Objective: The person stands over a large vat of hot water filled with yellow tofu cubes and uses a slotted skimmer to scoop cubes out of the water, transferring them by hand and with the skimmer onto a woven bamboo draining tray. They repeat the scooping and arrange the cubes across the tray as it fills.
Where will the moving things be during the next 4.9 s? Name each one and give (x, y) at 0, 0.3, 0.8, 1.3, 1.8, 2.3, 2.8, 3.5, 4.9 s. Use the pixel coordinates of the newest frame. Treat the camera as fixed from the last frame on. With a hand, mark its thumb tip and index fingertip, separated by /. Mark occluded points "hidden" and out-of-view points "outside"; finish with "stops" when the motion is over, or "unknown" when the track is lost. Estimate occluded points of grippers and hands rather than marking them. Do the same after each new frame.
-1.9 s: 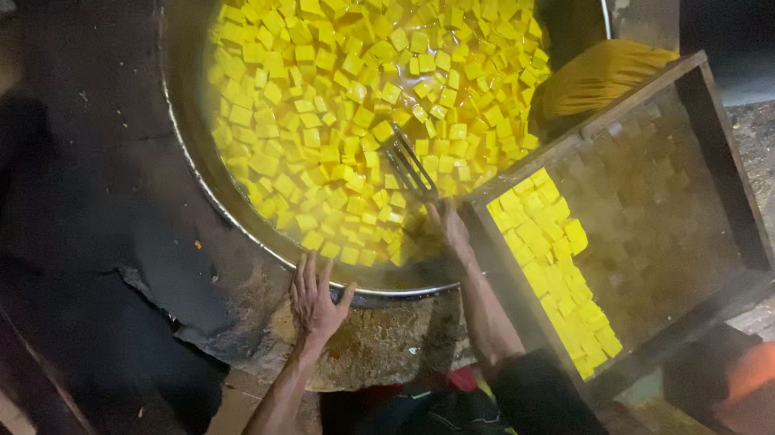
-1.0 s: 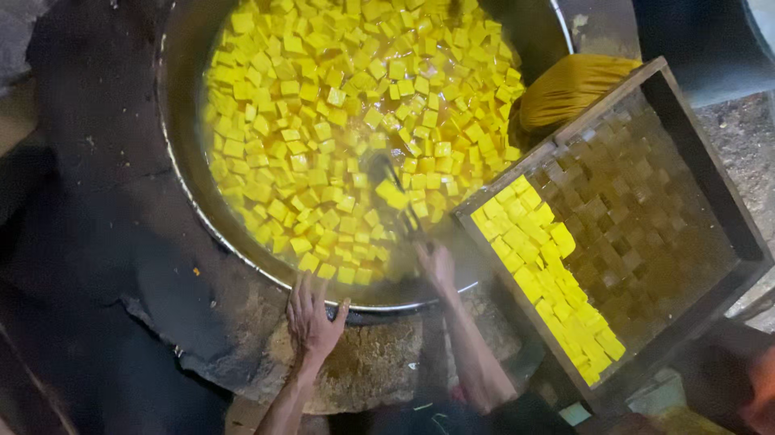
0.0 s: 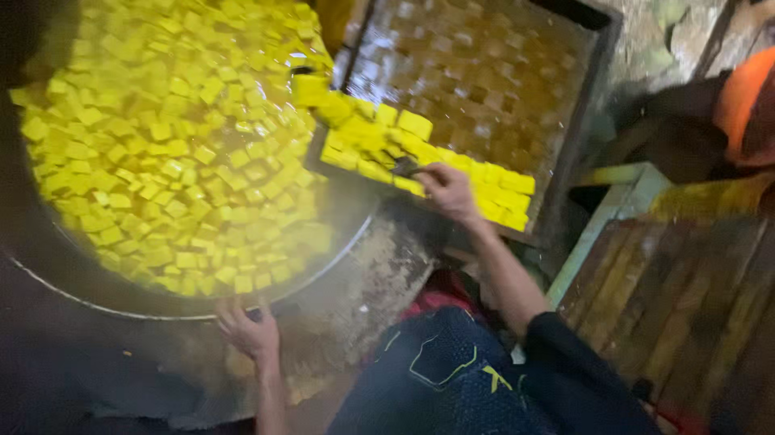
long slotted metal skimmer: (369, 139) (498, 150) (504, 125) (513, 145) (501, 120) (288, 190) (233, 148) (433, 149) (442, 143)
scoop of yellow tofu cubes: (341, 114) (469, 129) (456, 135) (469, 152) hidden hidden hidden hidden hidden
scoop of yellow tofu cubes: hidden hidden hidden hidden hidden hidden (201, 122) (414, 125) (504, 160)
left hand: (263, 298)/(236, 296) (276, 257)/(256, 245) (438, 130)/(432, 87) (446, 133)/(449, 107) (340, 232)/(331, 213) (286, 275)/(259, 267) (295, 281)/(275, 276) (269, 293)/(250, 291) (383, 226)/(372, 211)
right hand: (421, 177)/(419, 175) (526, 182)/(534, 176) (531, 169)/(541, 160) (546, 190)/(557, 180) (523, 172)/(531, 162) (309, 204)/(323, 202) (251, 165)/(265, 163) (476, 192)/(475, 189) (473, 191)/(468, 198)

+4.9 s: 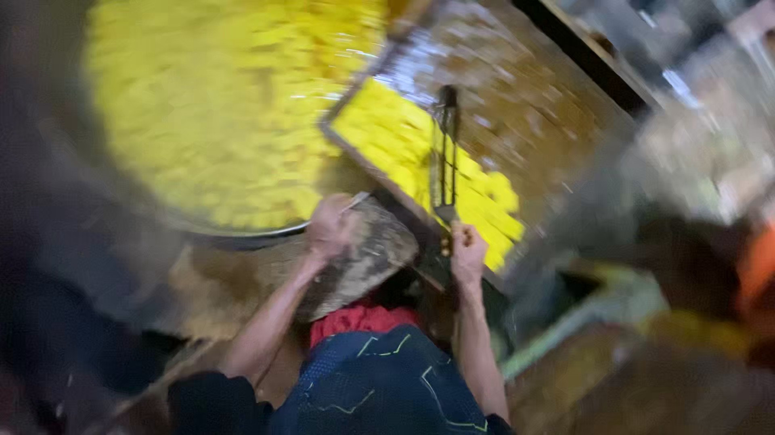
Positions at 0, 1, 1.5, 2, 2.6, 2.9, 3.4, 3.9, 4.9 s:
long slotted metal skimmer: (444, 167) (290, 100) (546, 267) (588, 257) (566, 252) (490, 174) (321, 161) (293, 131) (284, 122)
yellow tofu cube: hidden (266, 51) (555, 224) (521, 230) (521, 230) hidden hidden hidden hidden
left hand: (357, 217)/(353, 199) (271, 231)/(259, 222) (359, 204)/(356, 185) (519, 201)/(532, 191) (489, 256)/(504, 238) (334, 215)/(324, 198) (279, 225)/(257, 210) (287, 237)/(268, 223) (290, 242)/(272, 227)
right hand: (455, 222)/(449, 227) (320, 154)/(321, 159) (536, 318)/(543, 322) (587, 309)/(605, 317) (589, 301)/(602, 300) (512, 244)/(521, 238) (332, 182)/(351, 183) (299, 145)/(311, 147) (302, 151)/(314, 157)

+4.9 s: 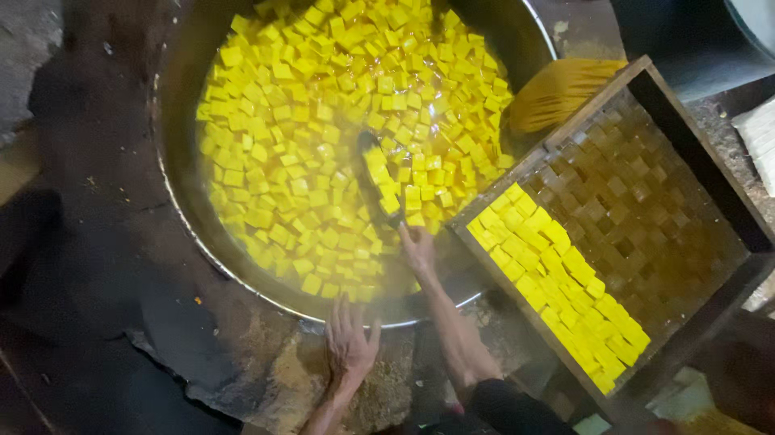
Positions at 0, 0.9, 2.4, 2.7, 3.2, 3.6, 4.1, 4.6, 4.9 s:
long slotted metal skimmer: (384, 191) (433, 146) (406, 195) (394, 217) (376, 194) (380, 184) (369, 157) (370, 160) (371, 218)
scoop of yellow tofu cubes: (381, 179) (440, 121) (551, 203) stops
scoop of yellow tofu cubes: hidden hidden hidden hidden (362, 161) (371, 150) (358, 119) (363, 125) (368, 207)
left hand: (378, 320)/(359, 300) (361, 320)/(340, 298) (349, 291)/(330, 271) (348, 312)/(324, 288) (352, 317)/(328, 291) stops
right hand: (400, 226)/(407, 229) (448, 207)/(444, 208) (435, 241)/(431, 251) (406, 241)/(418, 245) (390, 224)/(395, 232) (387, 206)/(388, 218) (377, 183)/(384, 190) (381, 200)/(384, 199) (393, 249)/(401, 254)

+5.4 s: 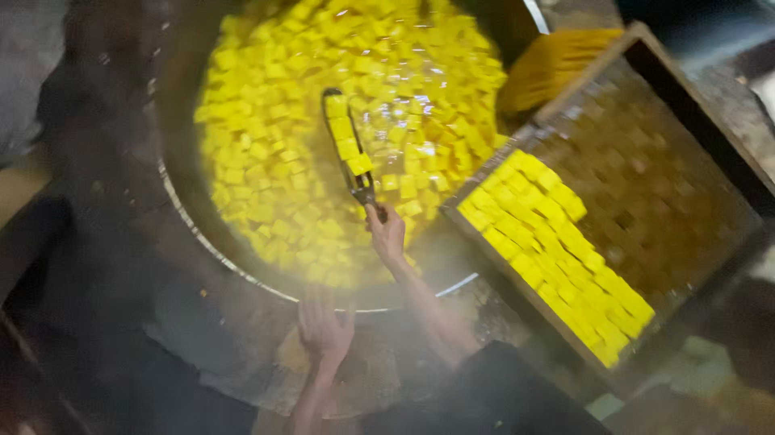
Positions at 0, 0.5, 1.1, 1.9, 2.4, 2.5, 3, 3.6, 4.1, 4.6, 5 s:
long slotted metal skimmer: (351, 157) (591, 245) (660, 284) (392, 206) (370, 177) (358, 173) (418, 199) (363, 134) (512, 228) (665, 309) (659, 399)
scoop of yellow tofu cubes: (346, 135) (587, 227) (605, 254) hidden hidden hidden hidden hidden hidden hidden hidden
scoop of yellow tofu cubes: hidden hidden hidden hidden (337, 158) (327, 149) (403, 168) (350, 99) (502, 194) (640, 295) (645, 296)
left hand: (350, 307)/(324, 281) (334, 299)/(321, 284) (597, 248)/(605, 223) (342, 296)/(319, 277) (359, 308)/(332, 288) (358, 307)/(332, 288) (356, 310)/(332, 292) (351, 308)/(326, 289) (331, 312)/(310, 295) (481, 280)/(479, 260) (660, 314)/(672, 292)
right hand: (364, 202)/(369, 201) (619, 310)/(622, 300) (667, 340)/(684, 341) (419, 237)/(427, 241) (389, 198)/(403, 194) (378, 193)/(389, 189) (425, 220)/(435, 229) (383, 178)/(386, 182) (539, 291)/(542, 282) (671, 379)/(685, 367) outside/(628, 432)

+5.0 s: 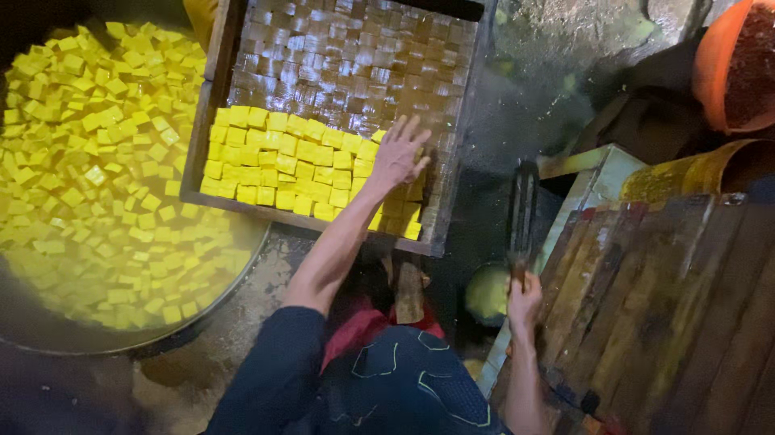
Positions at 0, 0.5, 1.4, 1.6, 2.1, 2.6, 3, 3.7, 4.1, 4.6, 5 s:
long slotted metal skimmer: (523, 224) (482, 322) (518, 255) (442, 169) (207, 201) (157, 187) (299, 166) (508, 216) (509, 271) (513, 272) (518, 270)
yellow tofu cube: hidden hidden hidden hidden hidden (112, 155) (246, 116) hidden hidden hidden hidden
left hand: (427, 154)/(424, 129) (374, 139)/(349, 129) (373, 222)/(369, 214) (230, 238)/(221, 228) (225, 290)/(203, 289) (229, 295)/(212, 294) (209, 305)/(196, 304) (363, 189)/(358, 174) (444, 175)/(450, 139) (430, 163)/(444, 142) (428, 166)/(448, 142)
right hand: (515, 276)/(516, 268) (477, 345)/(473, 352) (508, 301)/(507, 303) (439, 237)/(443, 229) (231, 215)/(248, 224) (186, 213)/(196, 217) (335, 226)/(345, 216) (487, 276)/(494, 269) (495, 307)/(490, 314) (502, 305)/(497, 312) (507, 306)/(503, 312)

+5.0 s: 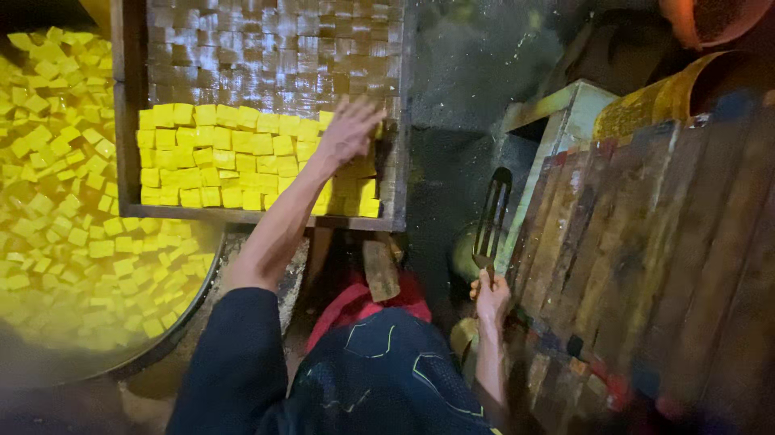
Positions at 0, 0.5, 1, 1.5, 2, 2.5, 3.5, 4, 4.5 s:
long slotted metal skimmer: (490, 227) (382, 143) (186, 213) (120, 220) (167, 200) (125, 180) (237, 68) (264, 79) (240, 23)
scoop of yellow tofu cubes: hidden hidden hidden (87, 216) (158, 198) (112, 172) (212, 57) (230, 82) (183, 73)
left hand: (371, 132)/(386, 101) (208, 225)/(199, 214) (185, 297)/(158, 300) (186, 302)/(166, 302) (189, 302)/(163, 303) (184, 310)/(162, 308) (127, 225)/(100, 215) (173, 63)/(161, 35) (239, 104)/(227, 80)
right hand: (483, 265)/(480, 271) (400, 205)/(402, 210) (216, 221)/(241, 213) (149, 221)/(167, 215) (191, 218)/(214, 212) (146, 196)/(167, 196) (286, 87)/(303, 78) (309, 108)/(317, 97) (292, 99)/(299, 95)

